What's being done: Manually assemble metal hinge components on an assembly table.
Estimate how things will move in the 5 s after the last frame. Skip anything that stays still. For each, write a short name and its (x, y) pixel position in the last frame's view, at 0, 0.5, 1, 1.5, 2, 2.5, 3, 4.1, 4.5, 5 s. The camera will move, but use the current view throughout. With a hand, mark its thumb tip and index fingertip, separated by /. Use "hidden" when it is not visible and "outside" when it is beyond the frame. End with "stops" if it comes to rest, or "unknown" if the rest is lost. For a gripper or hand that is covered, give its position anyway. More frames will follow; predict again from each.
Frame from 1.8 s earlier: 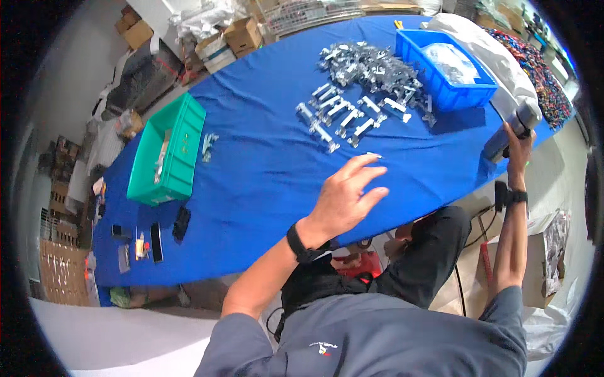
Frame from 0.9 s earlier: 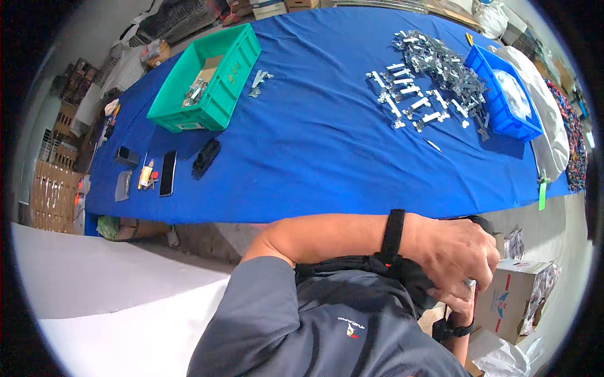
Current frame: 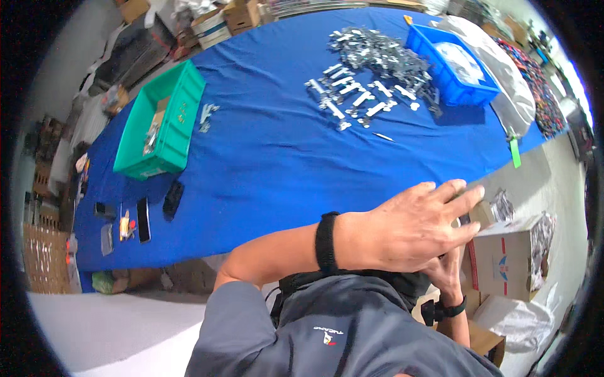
steel thermos bottle: hidden hidden hidden (462, 205) (480, 179) (483, 169) (482, 168) (520, 123) (518, 116) (518, 116)
steel thermos cup lid: hidden hidden hidden (412, 190) (411, 193) (411, 190) hidden (448, 187) (491, 207) (546, 233)
left hand: (446, 265)/(476, 223) (446, 251)/(458, 220) (442, 246)/(457, 221) (414, 220)/(419, 170) (412, 215)/(417, 174) (412, 213)/(413, 174) unknown
right hand: (411, 255)/(436, 217) (407, 260)/(424, 220) (406, 256)/(427, 217) (433, 230)/(460, 186) (455, 208)/(458, 162) (458, 192)/(450, 159) (458, 189)/(455, 155) (497, 114)/(511, 120) (466, 143)/(470, 149) (467, 145)/(471, 154)

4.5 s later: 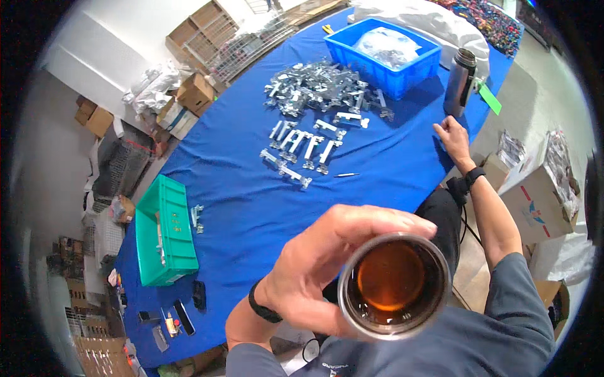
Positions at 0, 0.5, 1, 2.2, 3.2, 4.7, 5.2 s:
steel thermos cup lid: (394, 286) (413, 359) (416, 376) (395, 331) (371, 360) (357, 333) (328, 345)
left hand: (379, 336)/(396, 222) outside/(455, 347) outside/(460, 359) (354, 349)/(376, 312) outside/(425, 327) (323, 331)/(340, 278) (263, 321)/(339, 276)

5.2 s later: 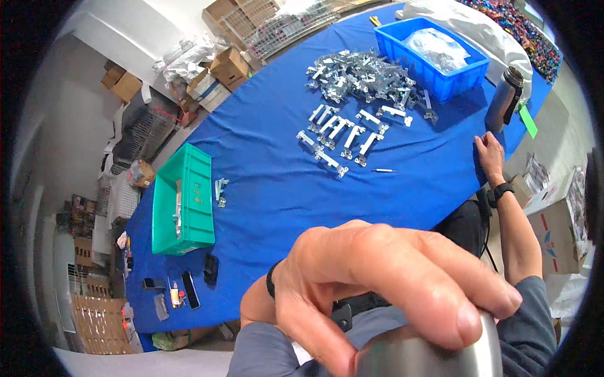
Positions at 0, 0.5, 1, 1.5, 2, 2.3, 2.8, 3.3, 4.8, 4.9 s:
steel thermos cup lid: (429, 356) outside (428, 334) (410, 249) (414, 310) (407, 371) hidden (406, 361) hidden hidden
left hand: (349, 333)/(445, 285) outside/(421, 349) (385, 312)/(436, 250) (336, 278)/(399, 175) (362, 280)/(409, 233) (355, 356)/(419, 310) unknown

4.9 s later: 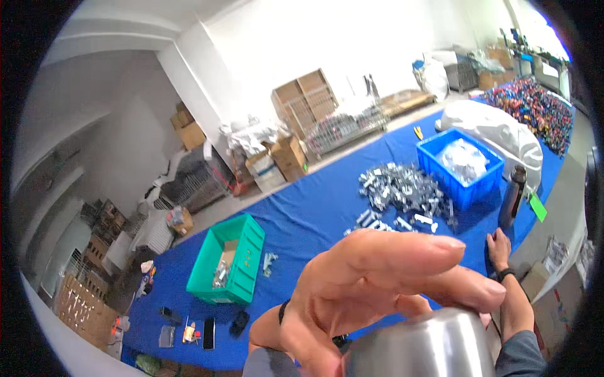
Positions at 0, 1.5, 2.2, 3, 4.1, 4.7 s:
steel thermos cup lid: (421, 348) (477, 284) (527, 154) (521, 170) (519, 167) (527, 163)
left hand: (364, 356)/(430, 235) (473, 306)/(472, 264) (435, 305)/(427, 314) (436, 306)/(433, 309) stops
right hand: (489, 234)/(495, 238) (500, 285)/(480, 264) (521, 157)/(527, 138) (512, 168)/(525, 158) (511, 161)/(528, 157) (522, 156)/(530, 143)

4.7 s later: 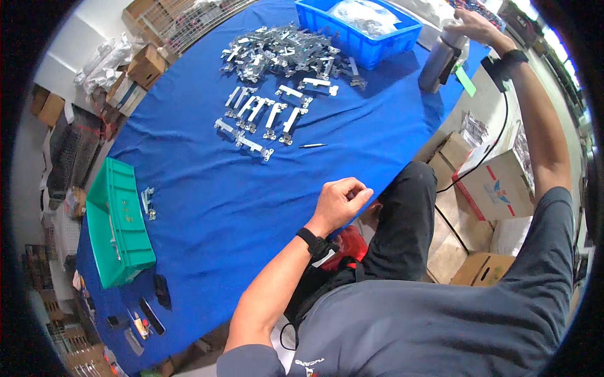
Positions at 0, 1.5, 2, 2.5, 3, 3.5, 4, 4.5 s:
thin metal punch tool: (311, 145) (311, 145) (311, 145) (311, 145) (311, 145) (309, 153) (300, 154) hidden
left hand: (369, 190)/(363, 192) (372, 190)/(365, 191) (377, 199)/(373, 198) (414, 228)/(424, 203) (306, 301)/(306, 290) (296, 326)/(298, 323) (305, 327)/(304, 319) (308, 338)/(308, 330)
right hand: (448, 25)/(458, 17) (455, 32)/(457, 17) (406, 230)/(434, 187) (424, 248)/(430, 219) (338, 157)/(330, 140) (328, 149)/(327, 146) (315, 151)/(312, 145) (342, 194)/(335, 193)

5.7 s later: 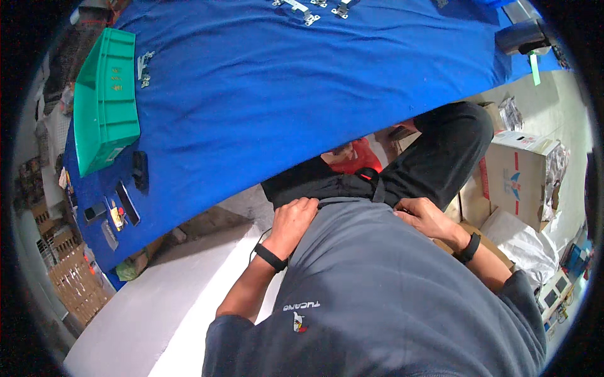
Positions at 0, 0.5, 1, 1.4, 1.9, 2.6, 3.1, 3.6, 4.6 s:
left hand: (312, 212)/(313, 205) (308, 216)/(309, 204) (326, 220)/(327, 214) (347, 222)/(349, 214) (356, 226)/(357, 219) (316, 238)/(322, 230) (329, 233)/(332, 226) (332, 228)/(333, 223) (214, 91)/(231, 96)
right hand: (396, 214)/(400, 214) (335, 208)/(350, 192) (374, 201)/(373, 187) (421, 217)/(424, 209) (425, 245)/(432, 245) (433, 261)/(438, 260) (433, 276)/(439, 270) (435, 277)/(428, 266) (365, 44)/(369, 48)

